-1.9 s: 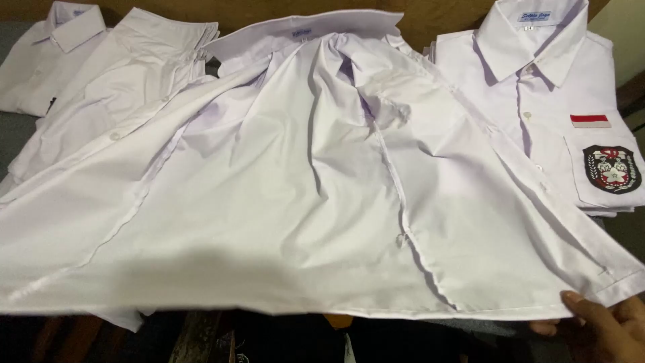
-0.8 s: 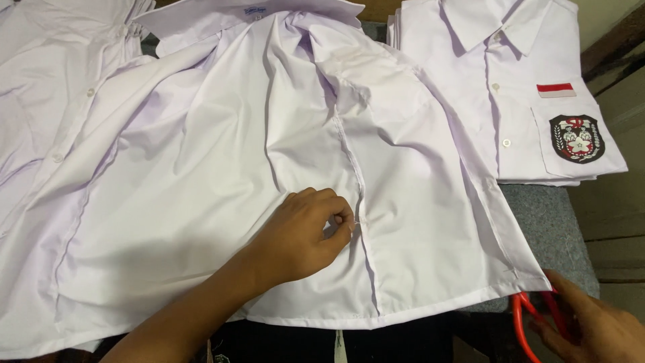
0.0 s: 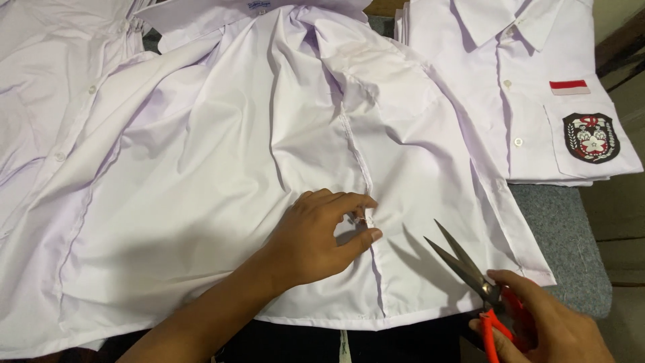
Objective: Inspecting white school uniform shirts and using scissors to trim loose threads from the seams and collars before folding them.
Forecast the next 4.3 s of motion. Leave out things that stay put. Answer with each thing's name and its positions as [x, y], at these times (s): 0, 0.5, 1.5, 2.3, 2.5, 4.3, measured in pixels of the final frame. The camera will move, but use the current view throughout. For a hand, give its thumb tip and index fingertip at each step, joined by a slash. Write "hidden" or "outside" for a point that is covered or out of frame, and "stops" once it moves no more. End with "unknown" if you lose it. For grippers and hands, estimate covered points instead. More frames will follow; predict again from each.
red-handled scissors: [490, 294] [447, 278] [430, 267] [453, 274] [452, 268] [384, 346]
left hand: [371, 230]/[374, 210] [362, 211]/[363, 216] [360, 210]/[364, 214] [361, 210]/[363, 216] [363, 210]/[365, 213] [518, 214]/[556, 184]
right hand: [489, 333]/[494, 277] [456, 318]/[454, 262] [445, 307]/[434, 252] [467, 311]/[463, 260] [466, 307]/[463, 255] outside/[407, 347]

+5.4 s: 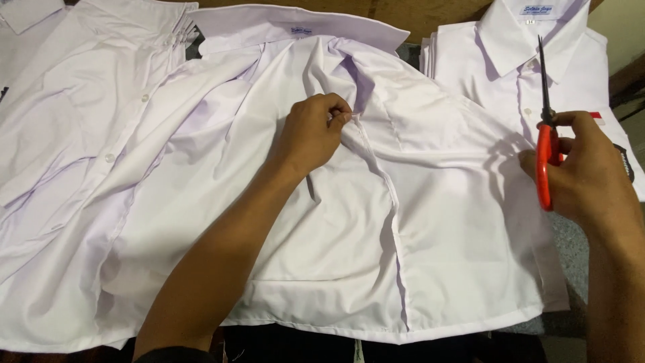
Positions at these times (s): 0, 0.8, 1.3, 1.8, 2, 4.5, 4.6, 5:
unbuttoned white uniform shirt: [282, 187] [294, 186] [286, 186] [286, 186] [286, 186] [369, 165] [373, 163] [382, 159]
red-handled scissors: [547, 123] [434, 106] [418, 113] [414, 112] [419, 114] hidden hidden hidden
left hand: [344, 115]/[349, 120] [340, 95]/[345, 95] unknown
right hand: [520, 159]/[544, 128] [421, 125]/[436, 100] [413, 135]/[424, 109] [409, 135]/[421, 109] [417, 140]/[423, 116] unknown

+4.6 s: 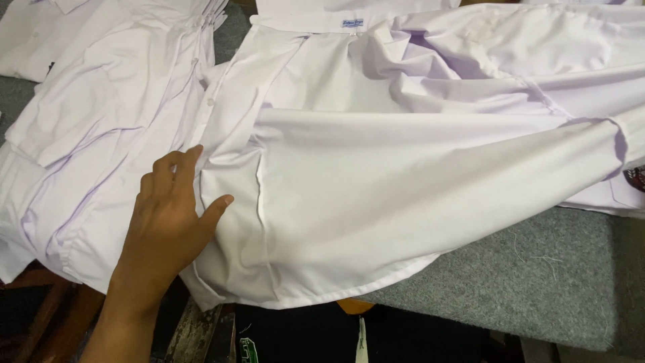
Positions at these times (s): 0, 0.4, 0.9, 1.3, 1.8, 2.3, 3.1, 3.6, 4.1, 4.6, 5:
unbuttoned white uniform shirt: [388, 149] [398, 145] [390, 149] [393, 154] [392, 151] [394, 143] [392, 139] [394, 136] stops
red-handled scissors: hidden hidden [574, 173] [403, 231] [399, 271] [444, 190] [394, 196] [397, 180] stops
left hand: [230, 202]/[203, 155] [218, 193]/[193, 153] [188, 181]/[168, 202] [213, 175]/[196, 148] [188, 156]/[186, 121] [212, 164]/[165, 117] [257, 261]/[249, 248] [359, 247]/[355, 231] [366, 244]/[362, 227] [359, 228]/[359, 230] [352, 218]/[352, 224]

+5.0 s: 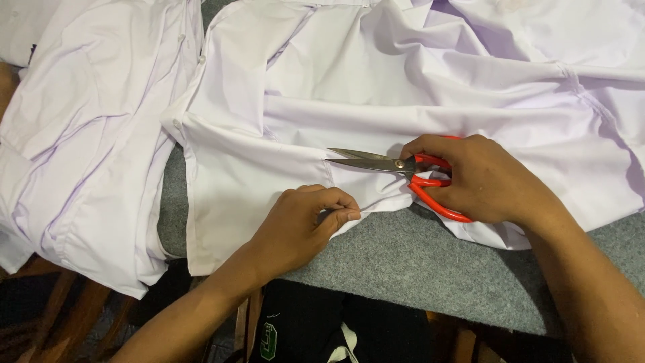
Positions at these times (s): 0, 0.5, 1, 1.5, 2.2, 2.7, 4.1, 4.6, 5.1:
unbuttoned white uniform shirt: [405, 115] [403, 115] [404, 118] [401, 121] [413, 128] [400, 133] [397, 143] stops
red-handled scissors: [405, 165] [404, 166] [404, 168] [409, 174] [453, 179] [381, 191] [386, 212] [383, 213] [385, 220]
left hand: [354, 212]/[355, 219] [336, 213]/[343, 218] [182, 341]/[194, 322] [210, 281]/[201, 248] [185, 272]/[180, 236] [202, 251]/[193, 210] [192, 263]/[182, 251] [205, 267]/[185, 276] [191, 262]/[162, 200]
right hand: [421, 186]/[405, 164] [416, 187]/[405, 167] [418, 190]/[404, 166] [425, 196]/[408, 170] [450, 219]/[439, 180] [387, 217]/[376, 190] [402, 240]/[387, 202] [397, 239]/[386, 201] [401, 245]/[378, 206]

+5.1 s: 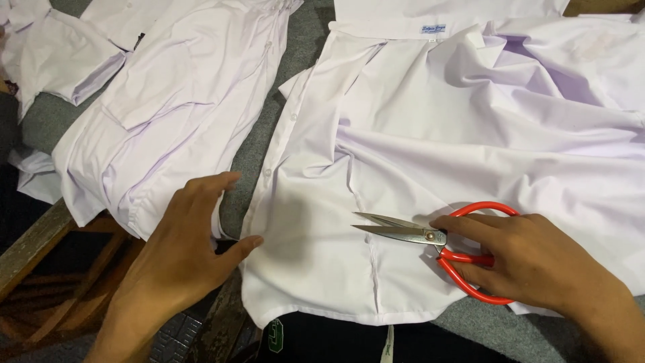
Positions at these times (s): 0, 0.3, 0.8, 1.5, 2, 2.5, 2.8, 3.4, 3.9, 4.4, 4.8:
unbuttoned white uniform shirt: [453, 167] [453, 167] [451, 162] [452, 164] [455, 163] [451, 159] [452, 164] [452, 164] [460, 161] [453, 150] [451, 151]
red-handled scissors: [434, 238] [448, 224] [450, 221] stops
left hand: [258, 241]/[242, 182] [333, 228]/[337, 198] [325, 211]/[331, 203] [240, 295]/[244, 260] [368, 219]/[367, 220] [340, 207]/[343, 209] [253, 279]/[239, 281] [271, 189]/[268, 159] [316, 47]/[319, 54] [294, 67]/[318, 14] [283, 69]/[298, 1]
right hand: [448, 265]/[429, 224] [461, 258]/[451, 214] [462, 255]/[450, 212] [460, 251]/[446, 209] [461, 250]/[449, 208] [462, 251]/[448, 208] [460, 249]/[446, 207] stops

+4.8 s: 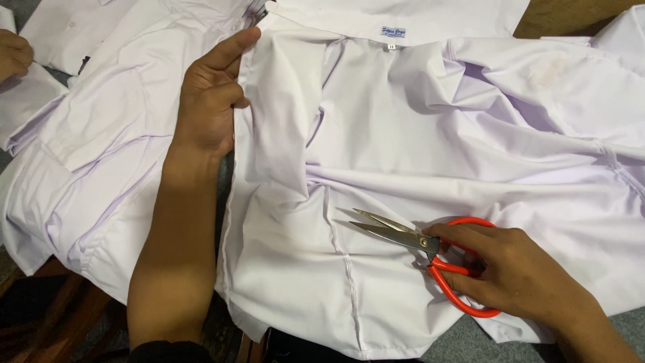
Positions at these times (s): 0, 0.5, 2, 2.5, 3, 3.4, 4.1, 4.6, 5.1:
unbuttoned white uniform shirt: [425, 184] [425, 189] [392, 213] [388, 247] [377, 234] [374, 240] [374, 242] [372, 245] [372, 252]
red-handled scissors: [428, 244] [427, 243] outside [521, 228] [494, 210] [505, 212] stops
left hand: [245, 101]/[255, 30] [233, 80]/[240, 54] [288, 292]/[303, 312] [423, 235]/[430, 220] [396, 228]/[422, 184] [421, 229]/[428, 204] [424, 217]/[428, 206] [416, 225]/[422, 223] [396, 232]/[407, 246]
right hand: [439, 275]/[424, 235] [438, 273]/[424, 234] outside [525, 254]/[497, 228] [477, 223]/[480, 193] [488, 227]/[488, 197] [498, 227]/[492, 198] stops

